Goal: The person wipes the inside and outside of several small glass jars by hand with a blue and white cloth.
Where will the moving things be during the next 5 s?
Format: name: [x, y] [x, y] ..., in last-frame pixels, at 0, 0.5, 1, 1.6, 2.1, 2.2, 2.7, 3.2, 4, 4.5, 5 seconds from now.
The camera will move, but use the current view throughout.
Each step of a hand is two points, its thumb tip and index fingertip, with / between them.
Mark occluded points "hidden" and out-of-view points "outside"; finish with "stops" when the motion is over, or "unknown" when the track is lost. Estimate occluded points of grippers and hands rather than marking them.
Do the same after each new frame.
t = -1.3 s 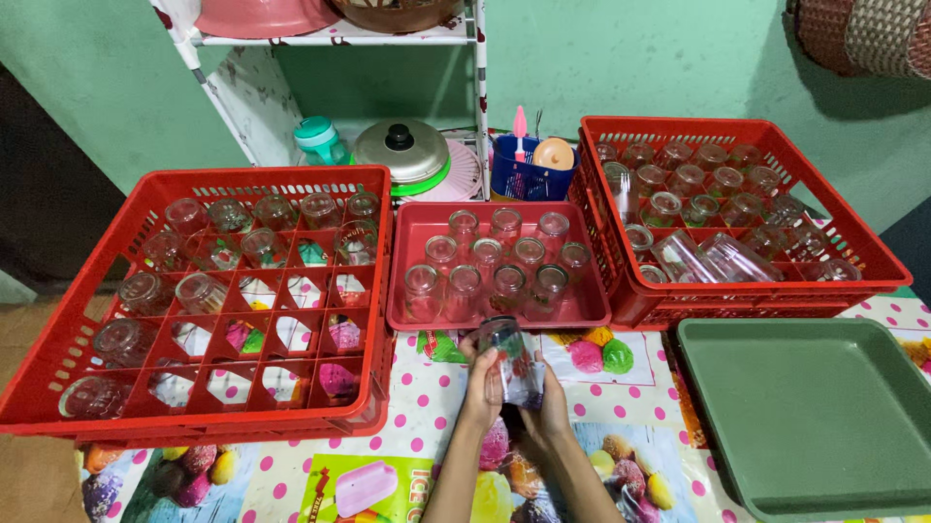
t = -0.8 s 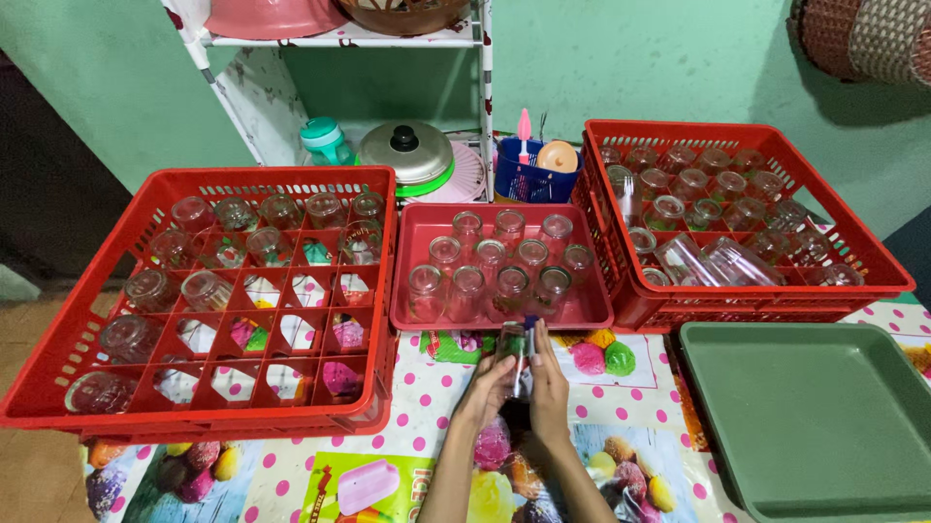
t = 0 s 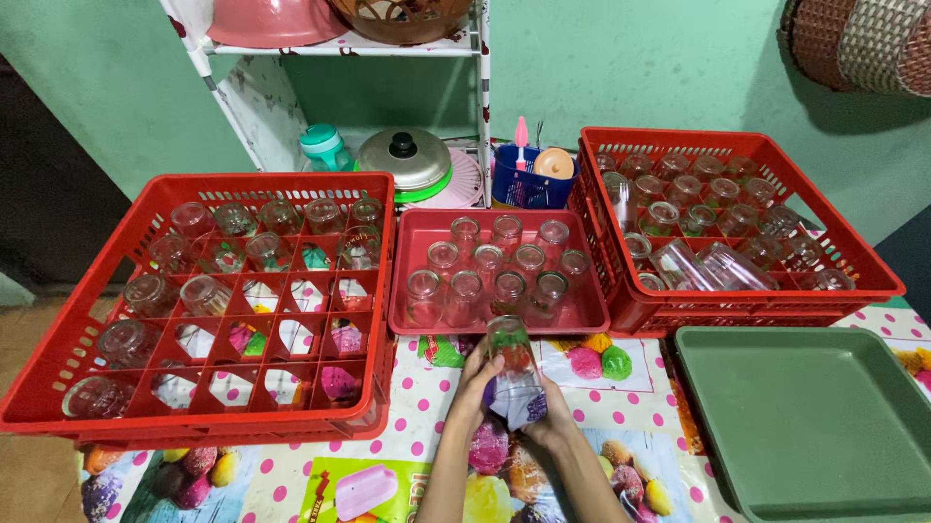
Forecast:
clear glass jar: [512, 357] [488, 343] [503, 348] [516, 358] [519, 361] [521, 362] [520, 366] [516, 364] [474, 338] [486, 346] [500, 358]
blue and white cloth: [516, 400] [534, 395] [552, 349] [510, 383] [519, 380] [510, 385] [519, 387] [507, 383] [516, 387] [526, 348] [505, 327]
left hand: [502, 359]/[501, 330] [480, 352]/[490, 331] [532, 359]/[491, 326] [514, 369]/[514, 347] [508, 373]/[510, 347] [510, 373]/[516, 352] [505, 377]/[518, 352] [513, 375]/[510, 345] [464, 345]/[463, 327] [484, 351]/[474, 325] [506, 362]/[500, 331]
right hand: [532, 367]/[511, 370] [543, 358]/[517, 375] [564, 368]/[564, 343] [477, 405]/[500, 363] [518, 387]/[514, 354] [481, 401]/[502, 364] [539, 380]/[529, 362] [477, 398]/[496, 369] [527, 382]/[514, 374] [532, 353]/[524, 344] [496, 322]/[507, 304]

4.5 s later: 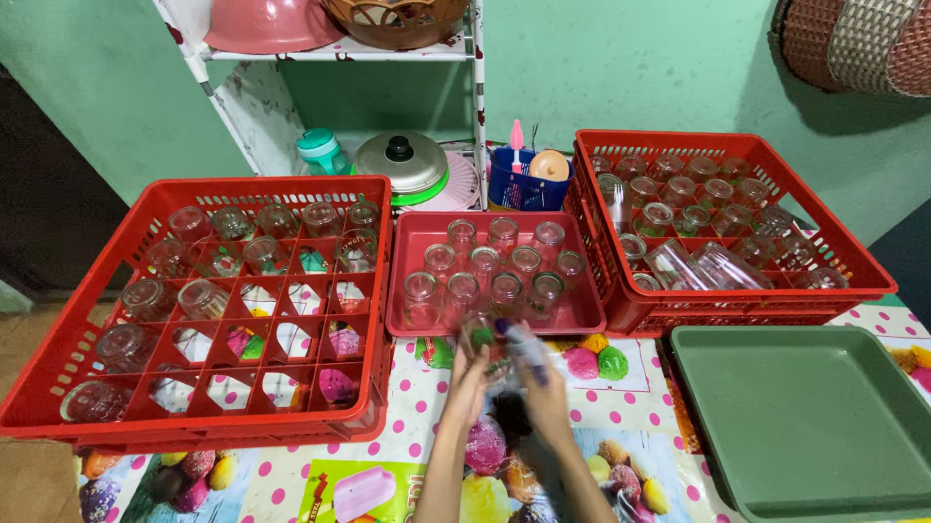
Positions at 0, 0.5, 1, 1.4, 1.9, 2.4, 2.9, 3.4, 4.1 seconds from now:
clear glass jar: [484, 347] [499, 359] [505, 363] [488, 362] [505, 377] [486, 364] [508, 374] [467, 346] [497, 358]
blue and white cloth: [524, 349] [503, 328] [517, 325] [482, 336] [507, 332] [518, 357] [524, 333] [509, 355] [492, 371]
left hand: [482, 352]/[473, 327] [505, 363]/[498, 333] [499, 359]/[489, 329] [483, 353]/[483, 334] [499, 361]/[499, 335] [473, 353]/[479, 340] [483, 367]/[495, 350] [485, 356]/[440, 339] [485, 363]/[485, 343]
right hand: [530, 354]/[522, 345] [494, 323]/[504, 305] [513, 325]/[510, 314] [481, 360]/[477, 323] [501, 334]/[505, 308] [515, 356]/[506, 371] [532, 346]/[512, 353] [512, 369]/[494, 372] [458, 392]/[483, 365]

